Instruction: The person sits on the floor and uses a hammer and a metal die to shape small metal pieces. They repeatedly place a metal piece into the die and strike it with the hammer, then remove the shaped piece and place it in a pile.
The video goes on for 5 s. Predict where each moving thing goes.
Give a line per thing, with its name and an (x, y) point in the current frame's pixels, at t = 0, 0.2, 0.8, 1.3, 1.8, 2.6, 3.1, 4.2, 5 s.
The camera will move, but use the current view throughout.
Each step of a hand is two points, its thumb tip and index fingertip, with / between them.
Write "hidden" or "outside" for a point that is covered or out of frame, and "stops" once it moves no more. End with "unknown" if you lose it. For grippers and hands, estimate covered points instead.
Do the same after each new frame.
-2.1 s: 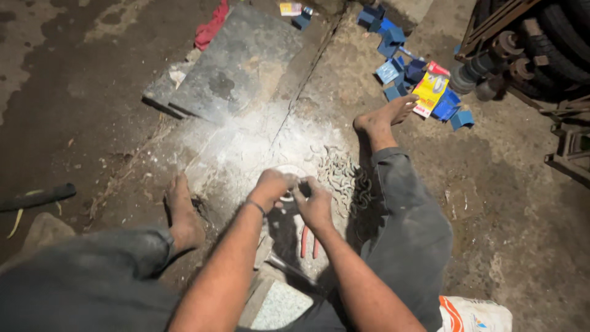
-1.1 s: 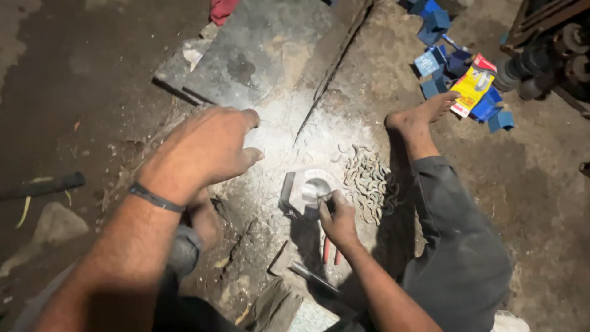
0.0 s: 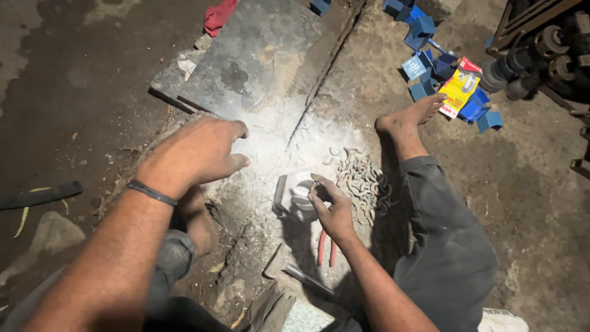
red-handled pliers: (326, 246) (326, 246) (326, 246) (326, 246) (326, 246) (326, 246) (326, 246) (326, 246) (327, 220)
small thin metal piece: (312, 187) (305, 191) hidden hidden hidden (322, 197) hidden (302, 180) (289, 157)
left hand: (242, 162)/(241, 136) (241, 162)/(239, 135) (246, 161)/(245, 135) (247, 164)/(246, 141) (251, 166)/(248, 145) (249, 165)/(250, 142) (250, 169)/(249, 143) (290, 183)/(295, 170) (287, 155)/(289, 148)
right hand: (311, 196)/(315, 179) (314, 191)/(318, 188) (310, 204)/(317, 202) (312, 204)/(317, 201) (315, 205)/(322, 205) (313, 206)/(320, 205) (312, 204)/(320, 203) (309, 190)/(315, 192) (324, 231)/(339, 227)

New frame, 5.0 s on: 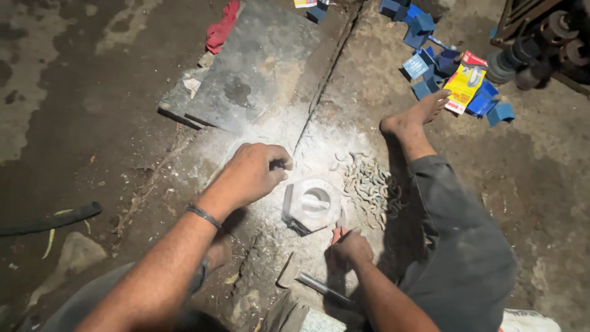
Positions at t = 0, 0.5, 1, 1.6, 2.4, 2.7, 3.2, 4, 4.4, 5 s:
red-handled pliers: (337, 233) (338, 221) (338, 205) (314, 213) (306, 217) (306, 224) (299, 219) (299, 213) (276, 220) (292, 246)
small thin metal piece: (285, 172) (286, 176) (288, 179) (282, 197) (282, 196) (277, 183) (278, 185) (277, 184) (267, 175) hidden
left hand: (283, 170)/(285, 163) (286, 185)/(294, 173) (284, 183)/(284, 176) (282, 194)/(281, 188) (284, 189)/(284, 186) (276, 175)/(274, 172) (275, 173)/(270, 172) (276, 172)/(271, 172) (267, 156)/(262, 170) (253, 195)/(249, 191)
right hand: (335, 244)/(351, 239) (332, 190)/(346, 185) (334, 223)/(336, 218) (321, 237)/(326, 231) (317, 241)/(322, 232) (316, 247)/(320, 243) (311, 242)/(313, 230) (311, 241)/(311, 213) (284, 252)/(284, 262) (286, 253)/(291, 233)

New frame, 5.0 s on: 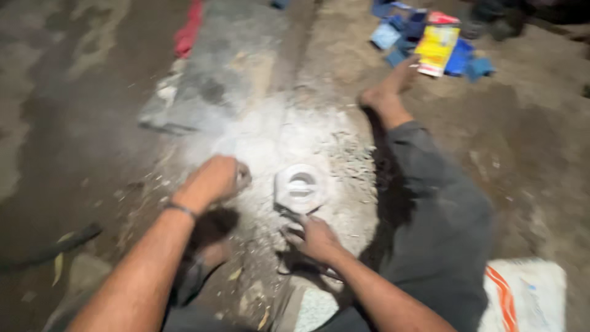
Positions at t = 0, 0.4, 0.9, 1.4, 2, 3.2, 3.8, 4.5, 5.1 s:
red-handled pliers: (297, 231) (301, 240) (305, 252) stops
metal-handled hammer: (302, 266) (302, 266) (302, 266) (302, 266) (302, 266) (302, 266) (293, 271) (292, 200) (315, 194)
small curved coated metal piece: hidden hidden hidden hidden hidden (290, 161) (274, 170) (276, 185) (275, 181)
white sack with orange stripe: (524, 295) (524, 295) (524, 295) outside (405, 254) stops
left hand: (245, 181)/(242, 178) (277, 195)/(273, 168) (256, 194)/(255, 174) (286, 187)/(286, 162) (253, 197)/(252, 179) (288, 159)/(289, 151) (271, 171)/(272, 165) (274, 185)/(272, 182) (268, 182)/(270, 179)
right hand: (286, 235)/(290, 217) (329, 163)/(329, 175) (456, 303)/(458, 307) (495, 285)/(499, 293) (553, 227)/(547, 227) (290, 163)/(297, 163) (289, 276)/(297, 274) (286, 189)/(289, 195) (300, 201)/(302, 207)

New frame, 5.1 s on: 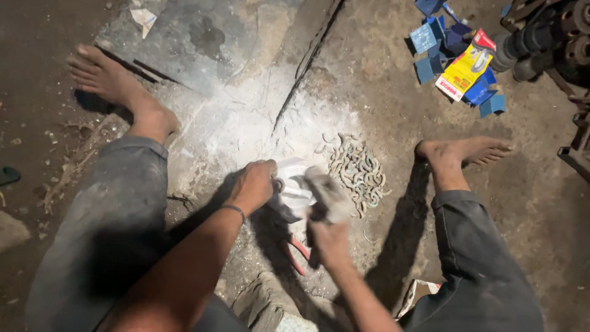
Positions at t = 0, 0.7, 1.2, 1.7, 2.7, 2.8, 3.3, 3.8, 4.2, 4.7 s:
metal-handled hammer: (324, 205) (298, 210) (295, 210) (315, 204) (323, 218) (296, 209) (303, 211) (300, 205) (298, 210) (315, 198)
small curved coated metal piece: (278, 179) hidden hidden hidden (275, 190) (276, 191) (277, 195) (278, 193) stops
left hand: (270, 179)/(272, 174) (267, 178)/(276, 177) (269, 174)/(266, 167) (272, 186)/(271, 186) (262, 186)/(269, 184) (262, 187)/(270, 183) (268, 189)/(271, 187) (269, 190)/(272, 186) (266, 186)/(273, 179) (265, 188)/(273, 186)
right hand: (313, 217)/(309, 219) (286, 211)/(288, 221) (280, 211)/(283, 227) (310, 202)/(303, 213) (301, 218)/(301, 212) (286, 210)/(290, 213) (290, 212)/(292, 228) (288, 206)/(288, 219) (294, 210)/(295, 225) (304, 205)/(307, 219)

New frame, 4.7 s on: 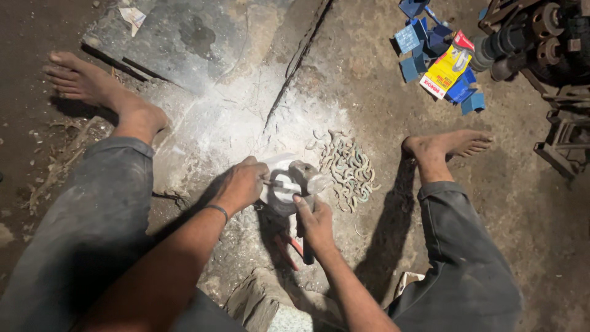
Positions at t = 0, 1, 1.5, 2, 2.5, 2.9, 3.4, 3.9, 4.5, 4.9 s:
metal-handled hammer: (309, 191) (313, 191) (327, 181) (291, 202) (294, 207) (293, 210) (276, 261) (276, 261) (271, 251) (310, 228)
small curved coated metal piece: (274, 184) (271, 184) (268, 181) (271, 181) (275, 180) (277, 180) (296, 186) (278, 174) (268, 183) (270, 181)
left hand: (258, 181)/(265, 179) (259, 179)/(266, 172) (256, 181)/(263, 176) (264, 180)/(264, 179) (260, 178)/(267, 171) (267, 179)/(268, 175) (286, 184)/(282, 182) (275, 179)/(270, 177) (259, 180)/(264, 177) (262, 181)/(262, 178)
right hand: (297, 197)/(300, 211) (305, 201)/(303, 217) (313, 203)/(311, 215) (285, 206)/(285, 215) (280, 206)/(281, 219) (281, 219)/(287, 222) (303, 200)/(307, 190) (288, 215)/(284, 219) (268, 260)/(278, 251) (284, 219)/(288, 218)

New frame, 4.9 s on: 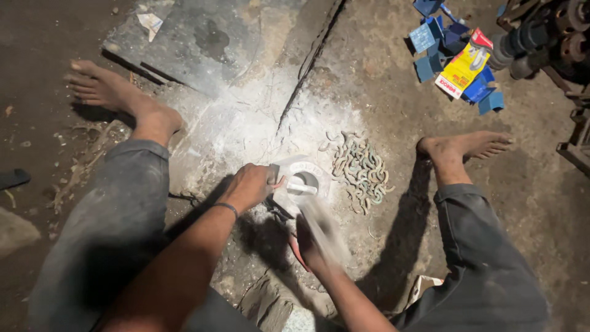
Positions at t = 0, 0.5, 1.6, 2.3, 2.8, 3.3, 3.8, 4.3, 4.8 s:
metal-handled hammer: (318, 231) (297, 201) (307, 197) (314, 198) (304, 206) (303, 202) (300, 207) stops
right hand: (293, 221)/(297, 221) (300, 208)/(302, 202) (295, 215)/(301, 225) (299, 213)/(303, 221) (292, 218)/(295, 224) (289, 216)/(296, 224) (284, 222)/(289, 227) (286, 220)/(291, 222) (288, 221)/(292, 228)

